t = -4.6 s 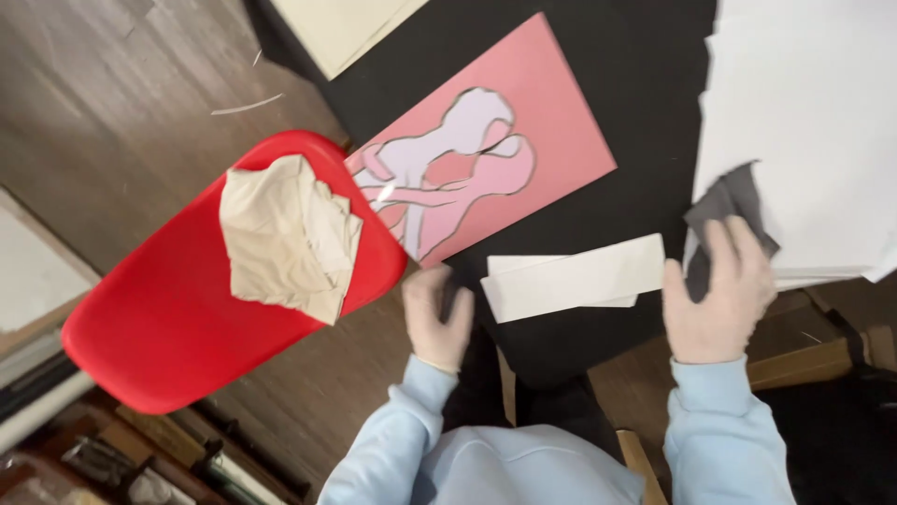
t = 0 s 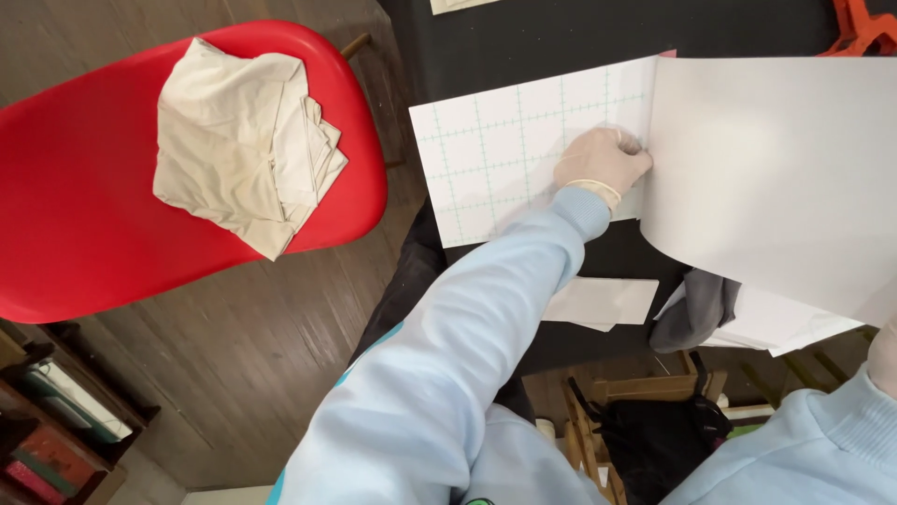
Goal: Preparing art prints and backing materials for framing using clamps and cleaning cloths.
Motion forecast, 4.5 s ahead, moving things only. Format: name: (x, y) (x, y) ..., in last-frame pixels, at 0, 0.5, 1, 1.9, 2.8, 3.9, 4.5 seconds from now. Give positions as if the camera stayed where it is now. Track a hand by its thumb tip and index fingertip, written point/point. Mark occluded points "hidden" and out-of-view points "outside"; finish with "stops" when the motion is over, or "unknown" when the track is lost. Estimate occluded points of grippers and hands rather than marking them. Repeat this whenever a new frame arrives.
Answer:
white grid-printed release paper: (526, 147) (522, 149) (505, 162) (506, 153) (519, 162) (518, 178) (510, 180)
left hand: (646, 160)/(638, 160) (645, 169)/(630, 170) (590, 180)/(579, 176) (567, 169)/(539, 146) (517, 182)/(525, 145) (501, 185)/(499, 168) (486, 191)/(477, 171)

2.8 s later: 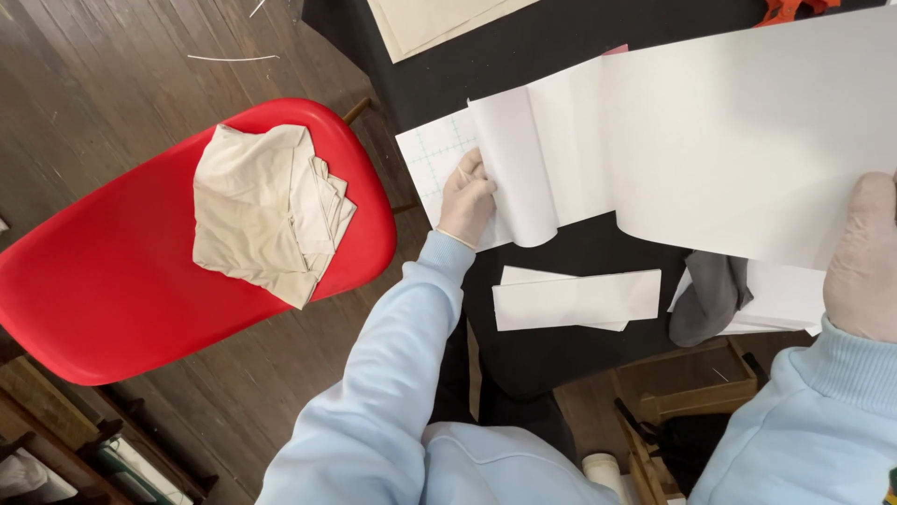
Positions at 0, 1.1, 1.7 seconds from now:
white grid-printed release paper: (493, 168) (490, 185) (486, 187)
left hand: (493, 187)/(498, 151) (475, 194)/(472, 178) (464, 201)/(455, 182)
right hand: (869, 184)/(855, 163) (860, 184)/(848, 169) (851, 179)/(847, 155)

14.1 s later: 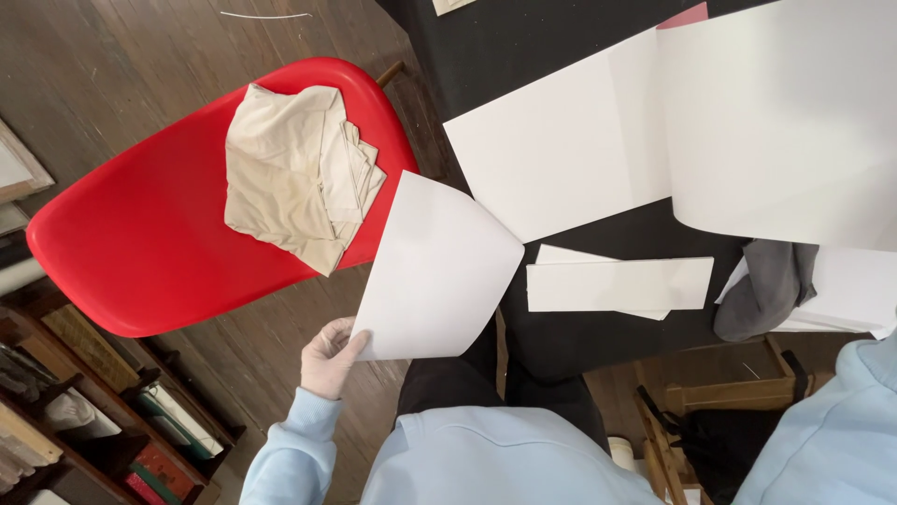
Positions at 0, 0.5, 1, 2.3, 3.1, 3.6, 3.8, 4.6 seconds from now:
pink art print with glossy white cover sheet: hidden hidden hidden outside outside outside outside (531, 53)
white grid-printed release paper: (435, 269) (422, 273) (301, 328) hidden hidden hidden hidden hidden
dark gray cleaning cloth: (767, 288) (767, 288) (767, 288) (767, 288) (767, 288) (767, 288) (767, 288) (748, 131)
left hand: (364, 335)/(361, 321) (342, 338)/(339, 325) (211, 361)/(207, 334) outside outside (491, 94)/(486, 83) (490, 103)/(489, 120) (441, 108)/(457, 127)

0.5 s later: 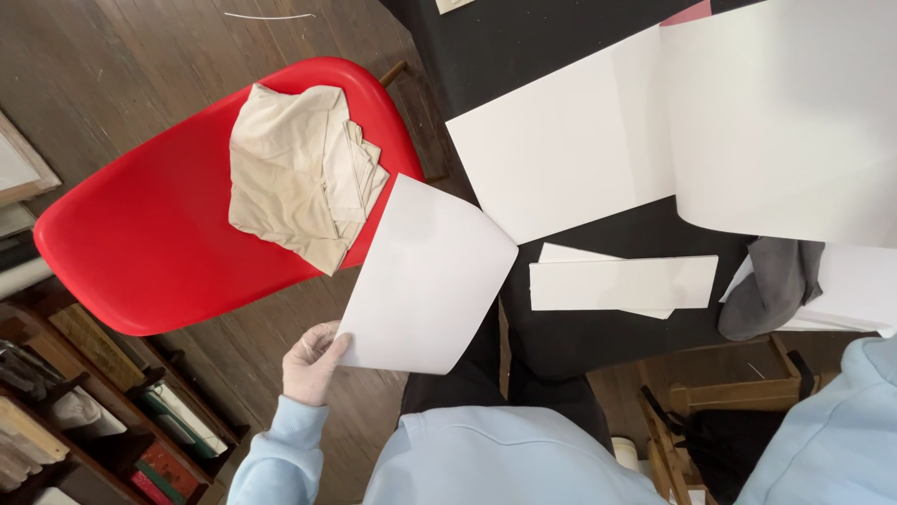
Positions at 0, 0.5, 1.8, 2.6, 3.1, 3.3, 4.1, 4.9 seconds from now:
pink art print with glossy white cover sheet: hidden hidden outside outside (570, 4) (564, 8) (531, 63) (524, 65)
white grid-printed release paper: (425, 276) (306, 326) hidden hidden hidden hidden hidden hidden
dark gray cleaning cloth: (772, 286) (772, 286) (772, 286) (772, 286) (772, 286) (772, 286) (743, 137) (768, 68)
left hand: (345, 339)/(343, 327) (219, 357)/(215, 331) outside outside (490, 101)/(486, 91) (490, 110)/(490, 127) (443, 114)/(459, 134) (441, 120)/(459, 134)

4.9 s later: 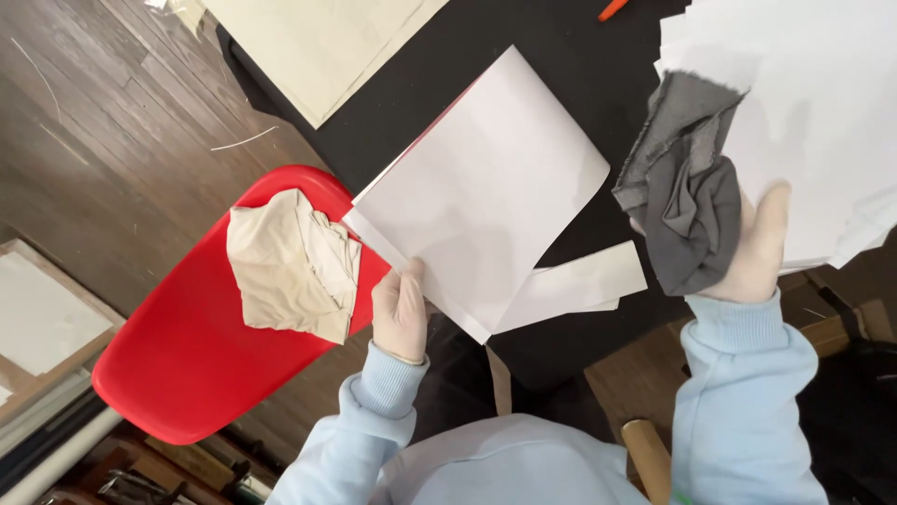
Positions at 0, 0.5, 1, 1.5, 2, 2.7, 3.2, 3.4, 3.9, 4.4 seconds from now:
dark gray cleaning cloth: (683, 182) (776, 207) (881, 245) (863, 223) (795, 180) (727, 175) (746, 225) (754, 207) (846, 233) (704, 171)
left hand: (412, 264)/(435, 261) (402, 266)/(422, 270) (400, 261)/(416, 279) (395, 265)/(413, 272) (390, 266)/(408, 270) (394, 258)/(409, 259) (397, 257)/(413, 269) (398, 256)/(417, 262) (399, 257)/(417, 266) (396, 263)/(410, 265)
right hand: (721, 192)/(690, 145) (812, 244)/(800, 244) outside outside (823, 214)/(859, 177) (762, 206)/(775, 185) (773, 251)/(786, 198) (788, 256)/(832, 185) (844, 254)/outside (710, 216)/(773, 162)

